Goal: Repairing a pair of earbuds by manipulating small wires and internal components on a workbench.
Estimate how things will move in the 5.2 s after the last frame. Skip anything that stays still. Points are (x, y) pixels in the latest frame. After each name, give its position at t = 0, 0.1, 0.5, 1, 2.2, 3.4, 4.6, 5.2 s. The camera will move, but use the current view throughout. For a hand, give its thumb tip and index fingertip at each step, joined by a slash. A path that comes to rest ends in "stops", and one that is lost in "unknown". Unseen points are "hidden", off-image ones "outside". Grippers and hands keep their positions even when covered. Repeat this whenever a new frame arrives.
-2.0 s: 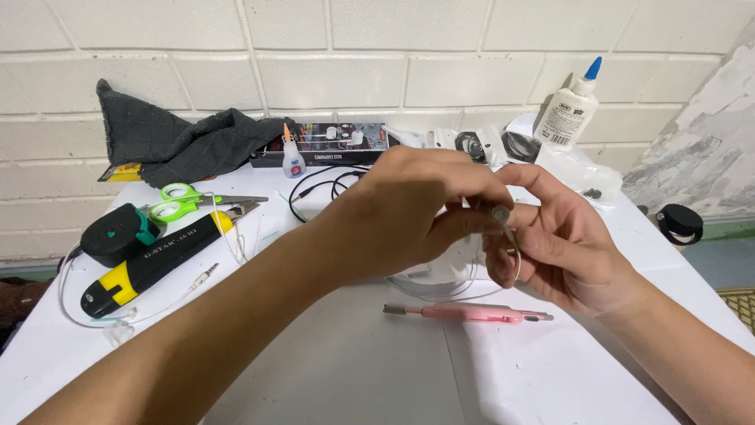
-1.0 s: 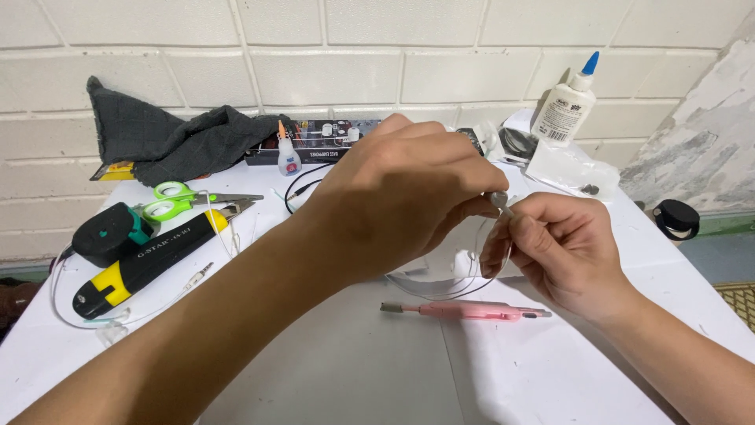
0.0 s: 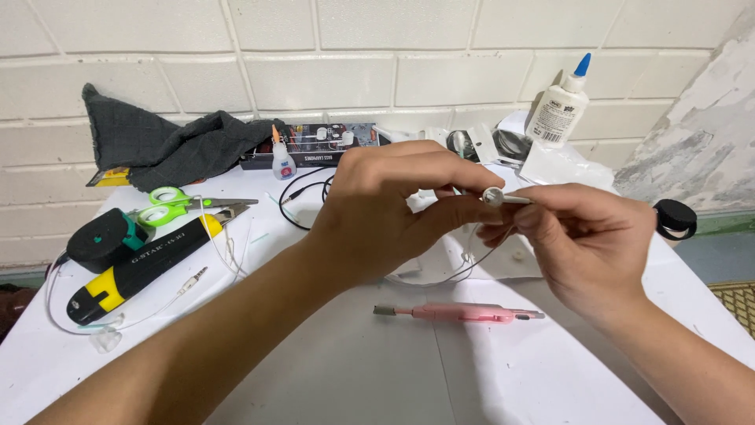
white wired earbuds: (495, 197) (496, 199) (497, 208) (477, 190) (475, 200) stops
left hand: (492, 204)/(495, 188) (491, 204)/(494, 186) (491, 214)/(497, 196) (474, 199)/(481, 181) (472, 206)/(471, 190) (472, 214)/(469, 194) (476, 206)/(470, 186) (476, 209)/(472, 196)
right hand: (529, 213)/(514, 202) (528, 209)/(524, 191) (518, 215)/(528, 196) (507, 213)/(515, 209) (510, 207)/(508, 216) (507, 209)/(500, 206) (514, 205)/(505, 207) (506, 208)/(506, 204)

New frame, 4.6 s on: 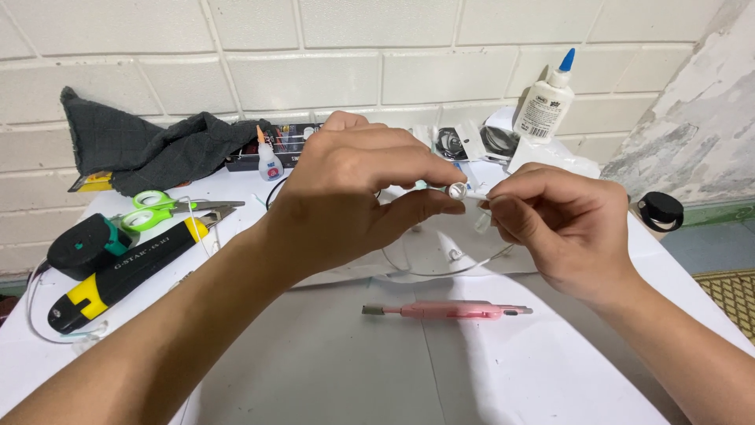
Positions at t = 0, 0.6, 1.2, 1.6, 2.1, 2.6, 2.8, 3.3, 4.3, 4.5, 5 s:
white wired earbuds: (459, 191) (460, 197) (460, 205) (461, 204) (464, 206) (462, 209) (460, 206) (455, 197) (456, 215) (458, 216) (457, 221)
left hand: (460, 203)/(454, 183) (460, 207)/(456, 193) (459, 213)/(455, 198) (461, 208)/(457, 199) (461, 209)/(460, 193) (463, 215)/(458, 199) (461, 210)/(453, 200) (457, 206)/(449, 179) (453, 206)/(424, 209) (457, 212)/(429, 208) (454, 215)/(426, 218)
right hand: (500, 202)/(491, 204) (492, 204)/(492, 201) (485, 213)/(487, 206) (489, 208)/(483, 199) (493, 213)/(489, 215) (489, 218)/(487, 197) (486, 216)/(483, 202) (481, 198)/(475, 202) (463, 222)/(455, 211) (468, 215)/(459, 211) (467, 220)/(460, 216)

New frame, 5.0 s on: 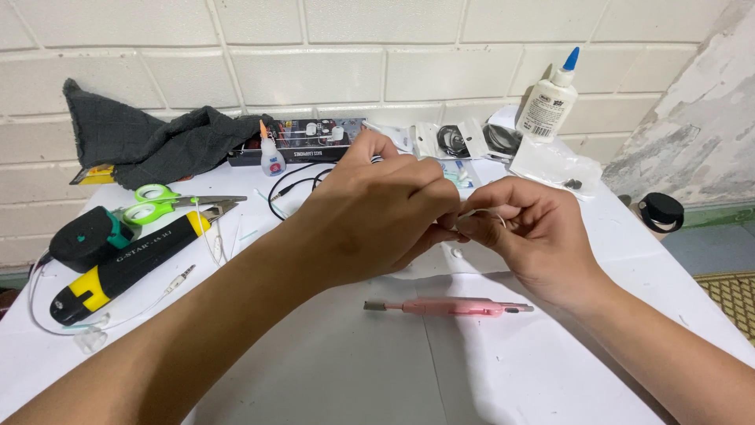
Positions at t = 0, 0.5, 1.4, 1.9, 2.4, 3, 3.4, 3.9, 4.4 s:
white wired earbuds: (460, 218) (464, 218) (465, 224) (467, 223) (473, 219) (474, 215) (453, 230) (447, 233) (448, 223)
teal-stemmed cotton swab: hidden (443, 126) (451, 148) (456, 160) (453, 204) hidden hidden hidden hidden
left hand: (457, 212)/(429, 215) (440, 163)/(471, 161) (441, 190)/(441, 209) (462, 184)/(450, 122) (436, 206)/(456, 215) (425, 203)/(436, 214) (407, 221)/(419, 238) (424, 218)/(411, 231) (407, 209)/(406, 216)
right hand: (470, 218)/(463, 214) (481, 214)/(481, 209) (482, 220)/(482, 216) (499, 225)/(489, 209) (488, 221)/(489, 208) (482, 218)/(479, 205) (469, 228)/(462, 226) (472, 230)/(460, 230) (467, 223)/(461, 218)

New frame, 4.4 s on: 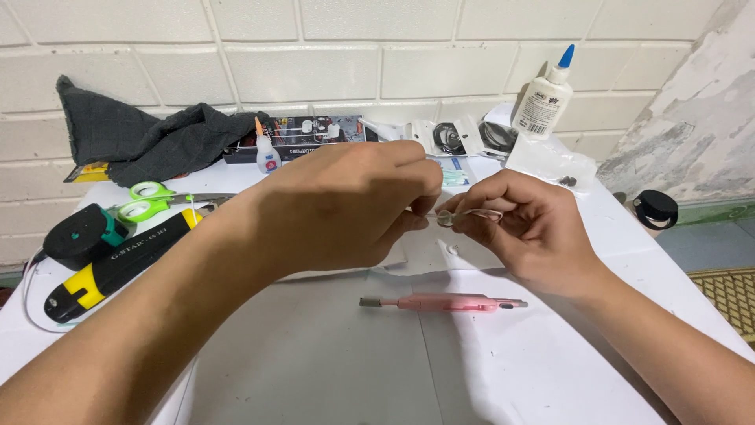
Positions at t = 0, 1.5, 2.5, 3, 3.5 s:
white wired earbuds: (446, 218) (466, 213) (459, 201) (457, 197) (426, 216)
left hand: (405, 204)/(404, 210) (378, 272)/(361, 233) (409, 408)/(446, 350) unknown
right hand: (465, 218)/(459, 213) (475, 184)/(469, 184) (468, 194)/(471, 193) (472, 203)/(461, 198) (475, 190)/(464, 174)

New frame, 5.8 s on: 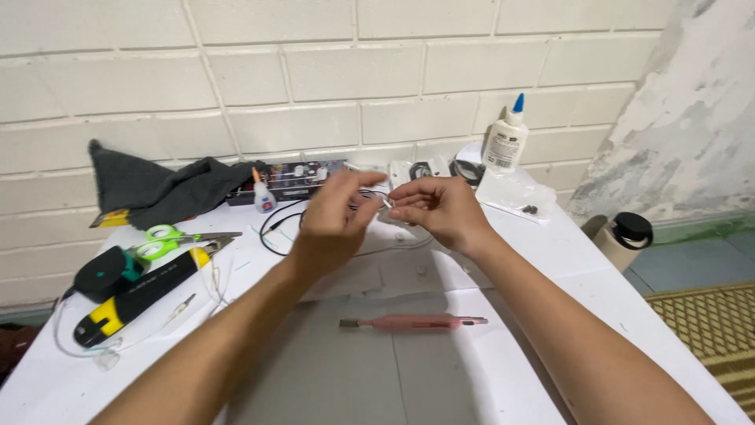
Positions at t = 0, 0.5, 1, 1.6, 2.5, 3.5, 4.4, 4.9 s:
white wired earbuds: (387, 204) (383, 213) (387, 213) (385, 224) (383, 225) (384, 219) (379, 218) (377, 213)
left hand: (381, 196)/(386, 180) (379, 219)/(382, 221) (382, 219)/(390, 208) (384, 221)/(377, 219) (360, 203)/(360, 207) (376, 214)/(375, 205) stops
right hand: (393, 214)/(392, 195) (389, 223)/(386, 199) (389, 225)/(385, 195) (385, 232)/(380, 198) (388, 224)/(385, 218) (395, 224)/(393, 219) (385, 223)/(383, 212) (381, 219)/(378, 209)

